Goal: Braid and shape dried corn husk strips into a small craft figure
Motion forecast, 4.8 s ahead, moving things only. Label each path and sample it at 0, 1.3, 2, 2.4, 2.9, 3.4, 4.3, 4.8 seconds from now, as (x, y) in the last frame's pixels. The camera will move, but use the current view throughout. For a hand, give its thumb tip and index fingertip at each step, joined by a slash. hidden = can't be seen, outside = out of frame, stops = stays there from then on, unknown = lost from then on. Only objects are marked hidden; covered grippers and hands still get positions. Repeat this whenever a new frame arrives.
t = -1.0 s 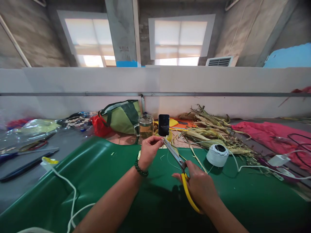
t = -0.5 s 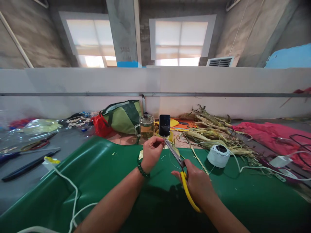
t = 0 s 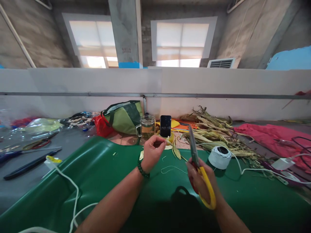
red and yellow handled scissors: (196, 166) (191, 153) (214, 179) (194, 159) (188, 155) (198, 172) (197, 178) (194, 177)
small corn husk figure: (167, 139) (171, 146) (169, 147) (181, 172) (176, 165) (180, 176) (170, 150) (169, 150)
left hand: (168, 143)/(165, 143) (173, 147)/(171, 147) (172, 148)/(171, 148) (181, 173)/(181, 173) (179, 167)/(177, 169) (180, 176)/(180, 175) (172, 155)/(170, 156) (173, 153)/(170, 156)
right hand: (185, 161)/(188, 165) (189, 163)/(182, 152) (205, 182)/(199, 175) (194, 156)/(185, 156) (207, 166)/(206, 179) (195, 172)/(186, 162) (189, 179)/(192, 180) (186, 176)/(189, 182)

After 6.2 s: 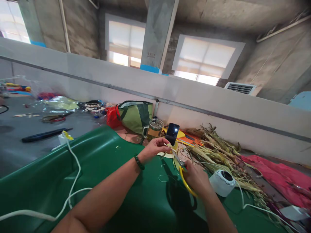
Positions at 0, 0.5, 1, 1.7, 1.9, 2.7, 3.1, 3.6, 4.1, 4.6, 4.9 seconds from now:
red and yellow handled scissors: (183, 168) (181, 179) stops
small corn husk figure: (171, 147) (175, 154) (177, 156) (176, 157) (176, 158) (177, 160) stops
left hand: (173, 150)/(169, 145) (177, 156)/(173, 153) (183, 163)/(177, 155) (179, 163)/(176, 154) (178, 165)/(176, 156) (180, 166)/(179, 155) (181, 168)/(182, 155) (182, 168)/(182, 156) (183, 167)/(181, 157) (181, 168)/(182, 159) (181, 169)/(180, 163)
right hand: (183, 169)/(184, 168) (180, 157)/(176, 161) (180, 161)/(180, 166) (178, 163)/(176, 164) (178, 164)/(174, 164) (179, 166)/(179, 172) (182, 168)/(181, 172) (180, 169)/(181, 173) (178, 167)/(177, 170) (178, 167)/(181, 172) (177, 167)/(180, 172)

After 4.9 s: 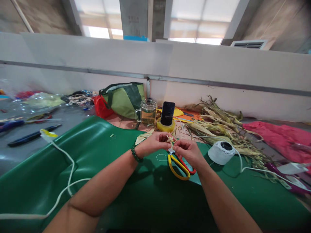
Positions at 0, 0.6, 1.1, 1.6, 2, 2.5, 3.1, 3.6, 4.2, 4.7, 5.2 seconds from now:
left hand: (175, 149)/(174, 143) (174, 148)/(175, 137) (175, 146)/(177, 133) (175, 145)/(176, 132) (174, 138)/(171, 141) (175, 143)/(174, 145) (177, 142)/(173, 142) (177, 143)/(174, 143) (175, 143)/(174, 144) (173, 142)/(173, 144) (178, 142)/(172, 144)
right hand: (171, 148)/(175, 151) (170, 144)/(173, 149) (173, 144)/(172, 149) (177, 138)/(177, 145) (172, 144)/(177, 149) (173, 141)/(176, 145) (175, 140)/(178, 143) (174, 141)/(177, 145) (173, 141)/(177, 145) (175, 141)/(174, 144) (174, 142)/(174, 145)

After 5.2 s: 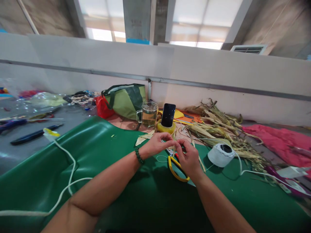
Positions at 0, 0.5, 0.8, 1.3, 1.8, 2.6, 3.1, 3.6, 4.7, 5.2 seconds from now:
small corn husk figure: (174, 142) (174, 144) (174, 143) (174, 143) (173, 144) (173, 145) (174, 145) (173, 140) (168, 127) (165, 127)
left hand: (178, 144)/(173, 145) (176, 144)/(172, 146) (176, 143)/(172, 144) (174, 143)/(171, 144) (174, 144)/(170, 146) (178, 147)/(172, 147) (177, 148)/(173, 147) (175, 142)/(169, 140) (172, 130)/(167, 127) (165, 130)/(164, 126)
right hand: (175, 143)/(174, 146) (175, 142)/(173, 146) (175, 142)/(174, 145) (175, 143)/(174, 145) (175, 145)/(172, 147) (175, 144)/(173, 145) (176, 141)/(176, 141) (177, 139)/(175, 145) (184, 172)/(179, 152) unknown

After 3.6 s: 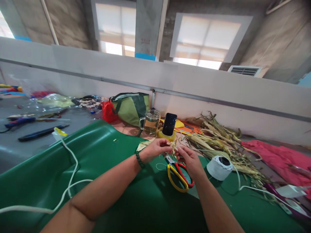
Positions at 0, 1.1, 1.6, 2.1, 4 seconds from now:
red and yellow handled scissors: (174, 168) (176, 167) hidden hidden (214, 199)
small corn husk figure: (174, 148) (170, 134) (168, 135) (172, 142) (180, 153)
left hand: (176, 150)/(170, 148) (174, 138)/(170, 135) (167, 137)/(166, 134) (173, 148)/(172, 144) (177, 157)/(177, 157)
right hand: (178, 147)/(175, 153) (183, 182)/(179, 161) unknown

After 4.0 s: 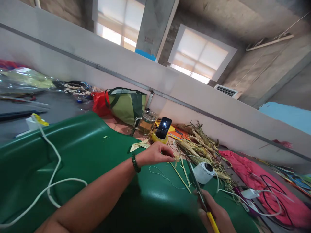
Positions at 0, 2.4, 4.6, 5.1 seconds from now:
red and yellow handled scissors: (203, 202) (181, 193) (178, 191) hidden
small corn husk figure: (177, 157) (174, 150) stops
left hand: (175, 161)/(174, 161) (176, 153)/(164, 146) (171, 149)/(163, 148) (170, 150)/(164, 149)
right hand: (197, 206)/(193, 193) (182, 193)/(171, 195) (180, 196)/(171, 187) unknown

